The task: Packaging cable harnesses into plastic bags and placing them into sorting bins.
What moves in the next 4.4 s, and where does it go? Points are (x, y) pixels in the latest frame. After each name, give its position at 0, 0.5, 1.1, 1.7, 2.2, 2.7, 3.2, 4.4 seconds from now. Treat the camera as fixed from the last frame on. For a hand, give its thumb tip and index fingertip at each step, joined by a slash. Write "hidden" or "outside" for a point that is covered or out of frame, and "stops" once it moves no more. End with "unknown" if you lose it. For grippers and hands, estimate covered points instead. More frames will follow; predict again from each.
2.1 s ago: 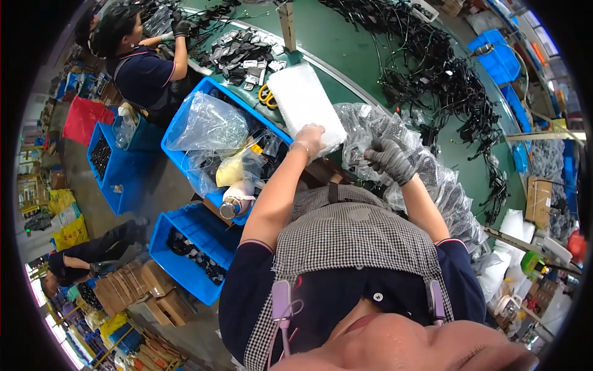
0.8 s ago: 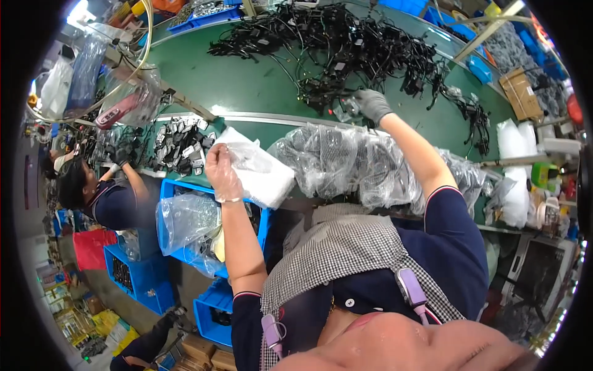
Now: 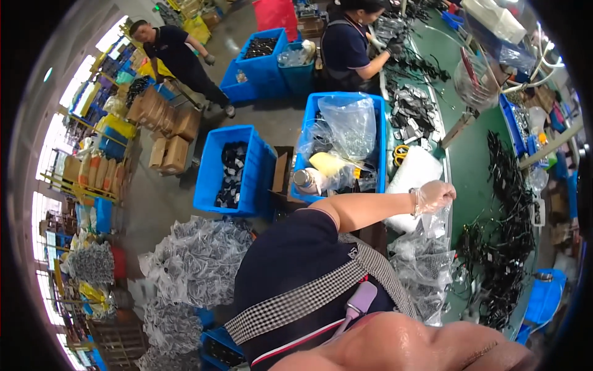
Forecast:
black lever with cable: (448, 263) (446, 217) (439, 228) (415, 232) (417, 229) (424, 189) (419, 200) (423, 219)
clear bubble bag: (433, 221) (411, 216) (416, 226) (419, 240) (395, 227) (427, 197) (422, 208) (416, 228)
left hand: (451, 200)/(450, 197) (447, 201)/(450, 208) (432, 208)/(436, 211) (423, 212)/(421, 213) (419, 222)/(418, 219) (425, 266)/(427, 262) (159, 151)/(147, 157) (409, 235)/(407, 244)
right hand: (466, 310)/(467, 309) (449, 270)/(447, 266) (427, 283)/(430, 280) (418, 268)/(425, 269) (429, 263)/(433, 261) (459, 311)/(460, 303) (409, 203)/(408, 196) (366, 271)/(378, 260)

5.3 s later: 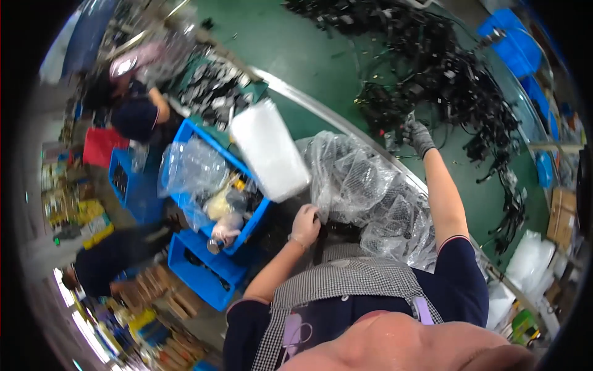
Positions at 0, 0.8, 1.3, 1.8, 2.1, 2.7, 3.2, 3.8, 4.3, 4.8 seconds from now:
black lever with cable: (393, 121) (236, 174) (266, 189) (253, 186) (259, 185) (298, 190) (338, 169) (318, 172) stops
clear bubble bag: (271, 151) (269, 154) (253, 163) (238, 158) (241, 164) (295, 186) (331, 171) (313, 176) stops
black lever with cable: hidden hidden hidden hidden hidden hidden hidden (379, 122) (343, 115) (293, 164)
left hand: (317, 218)/(317, 209) (285, 176)/(286, 174) (260, 176)/(263, 173) (230, 170)/(230, 167) (243, 179)/(245, 176) (307, 235)/(306, 232) (337, 200)/(337, 187) (294, 186)/(290, 182) (282, 173)/(281, 168) (282, 149)/(286, 151)
right hand: (406, 129)/(406, 129) (305, 227)/(298, 201) (299, 223)/(308, 212) (285, 217)/(290, 210) (291, 221)/(289, 211) (315, 209)/(318, 194) (347, 207)/(348, 200) (396, 150)/(401, 149) (353, 152)/(361, 149) (307, 204)/(313, 198)

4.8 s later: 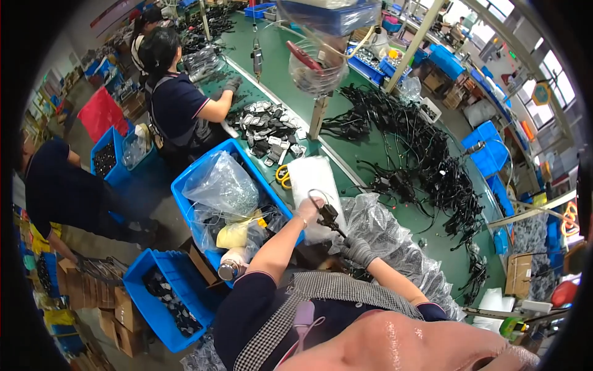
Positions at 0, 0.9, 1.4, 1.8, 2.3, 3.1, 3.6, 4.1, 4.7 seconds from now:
black lever with cable: (328, 215) (324, 206) (331, 209) (338, 212) (346, 223) (373, 232) (363, 221) stops
clear bubble bag: (315, 197) (311, 178) (339, 181) (348, 196) (348, 222) (373, 232) (362, 223) stops
black lever with cable: hidden hidden hidden hidden hidden hidden hidden (407, 201) (416, 189)
clear bubble bag: hidden hidden hidden hidden hidden hidden hidden (322, 194) (310, 199)
left hand: (322, 200)/(323, 203) (310, 205)/(310, 203) (309, 205)/(312, 204) (319, 222)/(318, 220) (357, 239)/(358, 238) (376, 290)/(379, 287) (368, 272)/(379, 266) (321, 222)/(318, 216) (304, 205)/(305, 206)
right hand: (341, 247)/(344, 244) (343, 226)/(345, 234) (355, 233)/(354, 243) (368, 232)/(369, 243) (342, 230)/(341, 223) (364, 263)/(365, 259) (429, 243)/(429, 244) (419, 210)/(422, 210) (423, 221)/(418, 220)

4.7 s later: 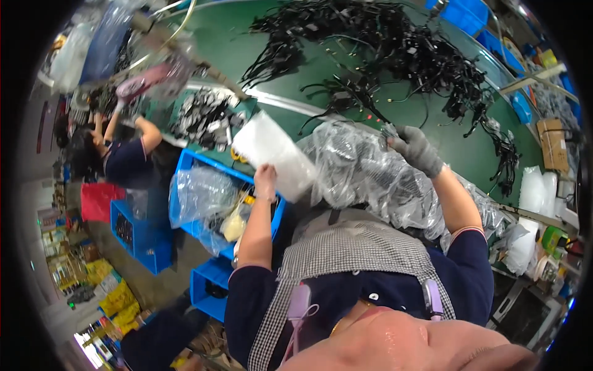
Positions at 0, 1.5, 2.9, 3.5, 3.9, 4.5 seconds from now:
black lever with cable: (365, 100) (276, 177) (305, 161) (324, 152) stops
clear bubble bag: (274, 158) (269, 181) (305, 166) (322, 154) (320, 158) (320, 158)
left hand: (272, 166)/(275, 167) (262, 178)/(262, 176) (321, 195)/(322, 192) (321, 174)/(309, 174) (320, 173)/(309, 174) (308, 199)/(296, 186)
right hand: (387, 141)/(386, 138) (292, 181)/(301, 190) (305, 246)/(304, 238) (349, 233)/(350, 226) (411, 354)/(393, 364) (370, 362)/outside

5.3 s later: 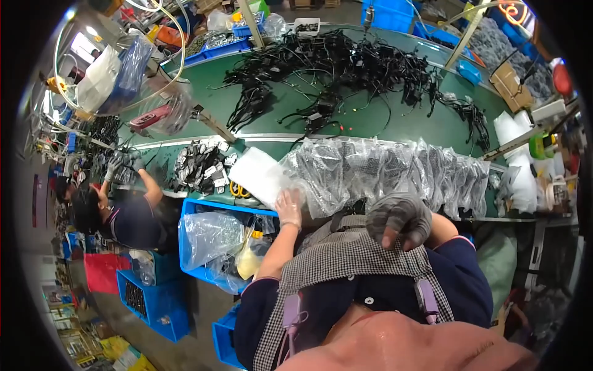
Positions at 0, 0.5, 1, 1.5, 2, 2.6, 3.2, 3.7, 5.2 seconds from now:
left hand: (295, 204)/(295, 188) (285, 200)/(283, 188) (285, 229)/(282, 220) (281, 278)/(277, 273) (325, 317)/(321, 313) (310, 364)/(306, 361) (319, 354)/(314, 352) (370, 339)/(364, 336) outside
right hand: (414, 257)/(391, 253) (381, 217)/(367, 209) (275, 219)/(275, 215) (264, 288)/(265, 279) (311, 337)/(309, 331) outside outside/(310, 370) (356, 358)/(352, 355) outside

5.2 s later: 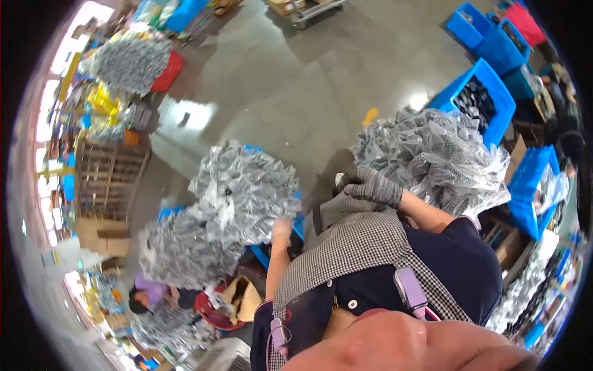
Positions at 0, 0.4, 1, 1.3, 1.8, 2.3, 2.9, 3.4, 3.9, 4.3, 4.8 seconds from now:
basket heaped with bagged parts: (433, 162) (433, 162) (433, 162) (433, 162) (407, 158) (400, 155) (378, 152) (358, 150) (362, 116) stops
left hand: (288, 224)/(285, 228) (270, 189)/(268, 190) (350, 98)/(351, 100) (360, 109)/(359, 110) (386, 123)/(383, 130) (388, 124)/(387, 133) (359, 106)/(359, 113) (334, 89)/(333, 93) (366, 46)/(368, 49) (384, 27)/(390, 30) (379, 28)/(386, 29)
right hand: (346, 193)/(342, 188) (376, 174)/(380, 171) (327, 191)/(325, 191) (338, 160)/(338, 155) (360, 149)/(363, 160) (365, 156)/(368, 164) (338, 145)/(344, 142) (288, 134)/(290, 130) (234, 159)/(235, 162) (246, 137)/(248, 141) (270, 180)/(274, 182)

